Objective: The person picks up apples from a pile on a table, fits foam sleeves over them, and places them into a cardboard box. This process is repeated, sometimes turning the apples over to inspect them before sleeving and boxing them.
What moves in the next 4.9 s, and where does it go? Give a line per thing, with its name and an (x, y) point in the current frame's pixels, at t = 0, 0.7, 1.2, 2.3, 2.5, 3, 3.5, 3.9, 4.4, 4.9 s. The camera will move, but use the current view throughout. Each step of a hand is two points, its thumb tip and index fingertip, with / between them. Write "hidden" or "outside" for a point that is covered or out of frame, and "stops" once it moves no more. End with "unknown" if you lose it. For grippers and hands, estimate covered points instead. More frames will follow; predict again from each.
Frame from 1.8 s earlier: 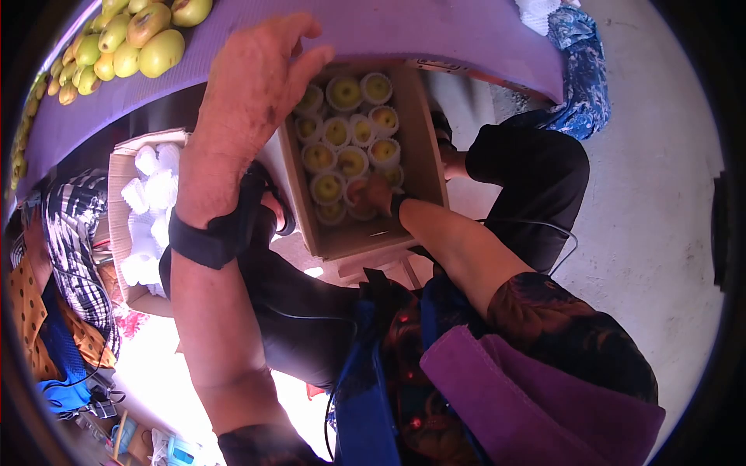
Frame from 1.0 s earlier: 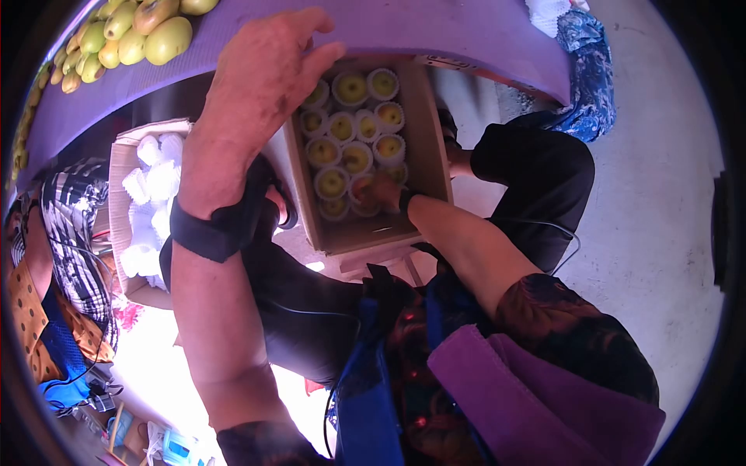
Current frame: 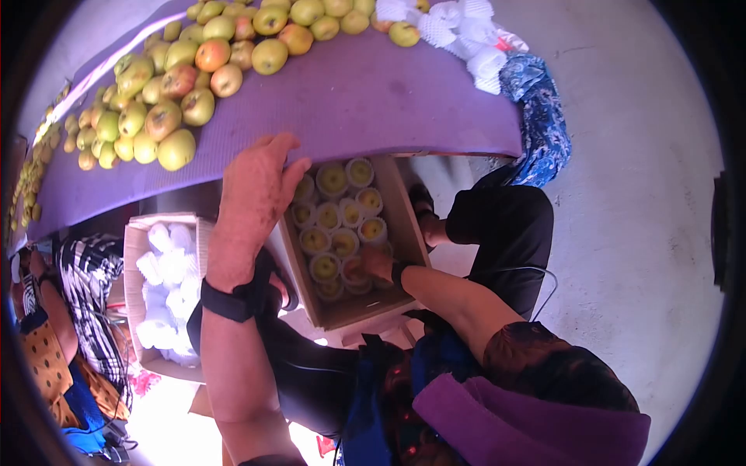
yellow-green apple with red spot: (403, 34) (403, 34) (405, 33) (347, 108) (335, 111) (318, 112) (312, 102) (345, 100) (344, 105) (342, 111)
white foam net sleeve: (392, 8) (392, 8) (392, 8) (392, 8) (392, 8) (392, 8) (390, 20) (346, 68) (333, 77) (348, 95)
left hand: (302, 162)/(294, 144) (327, 156)/(320, 139) (324, 158)/(318, 140) (356, 103)/(335, 87) (346, 105)/(334, 93) (319, 93)/(317, 99) (302, 89)/(310, 93) (342, 104)/(337, 92) (343, 115)/(330, 95) (349, 121)/(334, 102)
right hand: (352, 264)/(364, 240) (385, 105)/(382, 78) (399, 45)/(424, 40) (350, 133)/(337, 82) (362, 124)/(348, 79) (398, 50)/(403, 26) (385, 37)/(389, 31) (352, 89)/(357, 67) (346, 99)/(338, 92) (362, 92)/(350, 86)

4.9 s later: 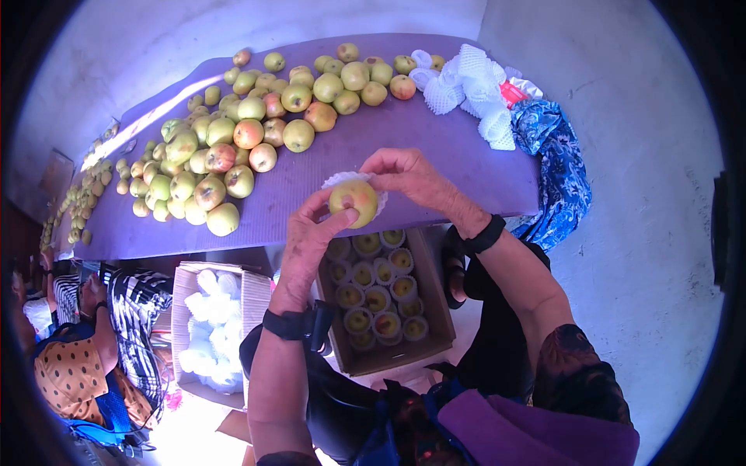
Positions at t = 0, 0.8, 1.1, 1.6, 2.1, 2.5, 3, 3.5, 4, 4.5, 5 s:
yellow-green apple with red spot: (353, 203) (350, 213) (340, 206) (349, 209) (349, 212) (348, 212) (349, 209) (359, 204) (360, 207) (393, 247) (406, 312)
white foam net sleeve: (353, 193) (350, 221) (335, 216) (341, 220) (334, 226) (331, 227) (357, 220) (373, 250) (371, 262) (342, 357) (392, 327)
left hand: (357, 214)/(348, 192) (353, 215)/(341, 210) (342, 207)/(331, 202) (349, 211)/(340, 200) (349, 212)/(333, 198) (326, 201)/(324, 194) (341, 200)/(338, 192) (344, 197)/(338, 186) (339, 198)/(334, 193) (302, 204)/(298, 196) (308, 226)/(300, 214)
right hand: (371, 182)/(361, 175) (366, 200)/(356, 180) (362, 197)/(354, 172) (365, 240)/(346, 173) (357, 244)/(346, 181) (358, 247)/(344, 183) (362, 234)/(348, 189) (357, 220)/(352, 184) (358, 221)/(351, 189) (408, 264)/(386, 229) (403, 323)/(415, 300)

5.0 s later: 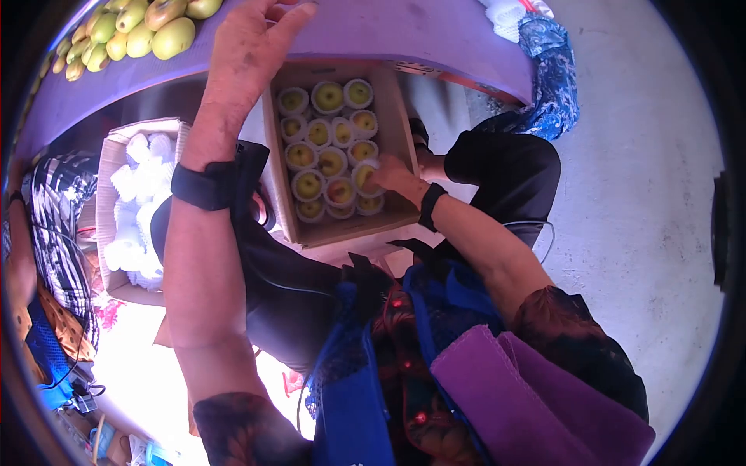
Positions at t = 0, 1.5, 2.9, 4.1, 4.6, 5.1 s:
right hand: (364, 190)/(378, 167) (362, 196)/(363, 178) (373, 185)/(367, 180) (358, 203)/(371, 185) (365, 204)/(372, 182) (362, 206)/(371, 188)

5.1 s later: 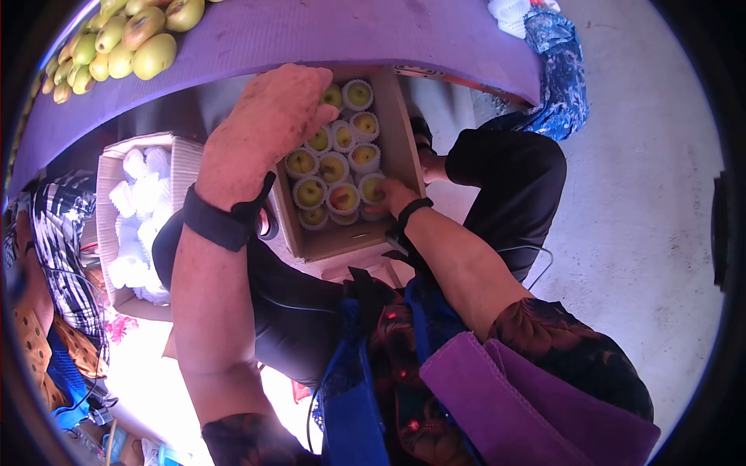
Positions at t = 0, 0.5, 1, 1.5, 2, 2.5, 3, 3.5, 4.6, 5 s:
yellow-green apple: hidden hidden outside outside outside outside outside outside (362, 15) (354, 16)
left hand: (327, 108)/(325, 81) (321, 99)/(315, 73) (325, 92)/(318, 68) (330, 80)/(320, 61) unknown
right hand: (365, 213)/(374, 193) (381, 184)/(374, 186) (382, 166)/(373, 154) (410, 73)/(394, 55) (394, 12)/outside outside outside outside outside outside

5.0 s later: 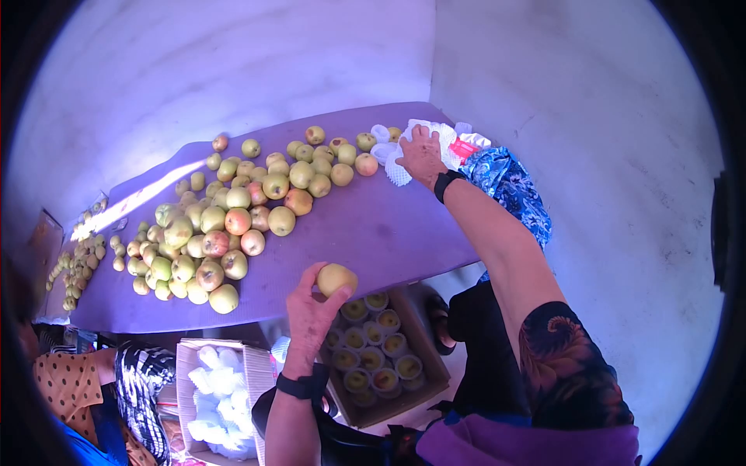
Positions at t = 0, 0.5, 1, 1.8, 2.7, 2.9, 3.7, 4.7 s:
yellow-green apple: (337, 282) (329, 271) (328, 268) (344, 277) (340, 267) (340, 274) (338, 290) (340, 283)
white foam net sleeve: (418, 130) (380, 167) (336, 247) (339, 255) (340, 262) (337, 269) (336, 290) (337, 284)
left hand: (344, 290)/(325, 264) (323, 273)/(322, 261) (324, 274)/(325, 257) (340, 272)/(333, 268) (315, 269)/(321, 274) (314, 275)/(316, 280) (307, 278)/(305, 275) (316, 274)/(309, 275)
right hand: (399, 160)/(402, 139) (387, 177)/(389, 173) (349, 249)/(345, 240) (351, 250)/(343, 242) (342, 284)/(340, 243) (341, 287)/(336, 247) (342, 304)/(327, 271) (342, 296)/(330, 261)

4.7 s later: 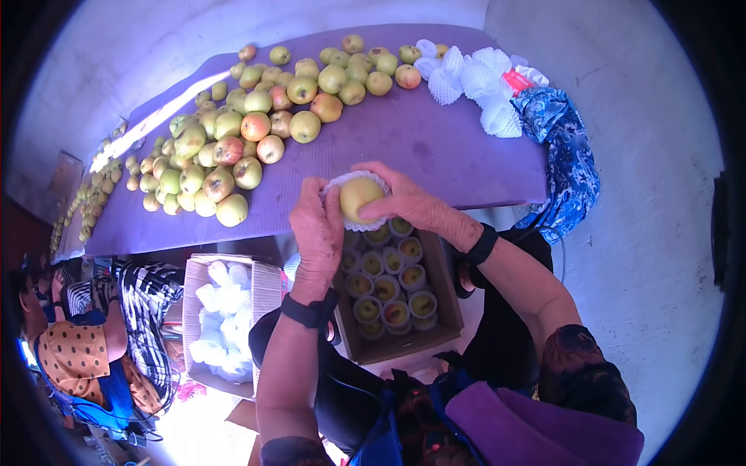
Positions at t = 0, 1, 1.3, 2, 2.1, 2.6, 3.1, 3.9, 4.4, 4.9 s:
yellow-green apple: (361, 199) (360, 197) (367, 193) (364, 200) (364, 201) (353, 185) (365, 181) (360, 205) (366, 289) (372, 331)
white foam net sleeve: (357, 200) (359, 198) (367, 194) (362, 201) (362, 202) (353, 187) (364, 183) (362, 209) (366, 290) (372, 332)
left hand: (334, 185)/(326, 186) (351, 190)/(349, 185) (342, 184)/(341, 180) (349, 187)/(346, 183) (352, 187)/(352, 184) (335, 179)/(331, 175) (344, 180)/(342, 171) (336, 181)/(341, 184) (285, 180)/(288, 169) (271, 200)/(279, 196)
right hand: (361, 215)/(353, 173) (366, 217)/(360, 180) (367, 205)/(362, 172) (367, 213)/(359, 180) (366, 216)/(359, 180) (367, 195)/(374, 158) (364, 195)/(362, 165) (356, 192)/(361, 165) (371, 299)/(364, 274) (366, 337)/(378, 320)

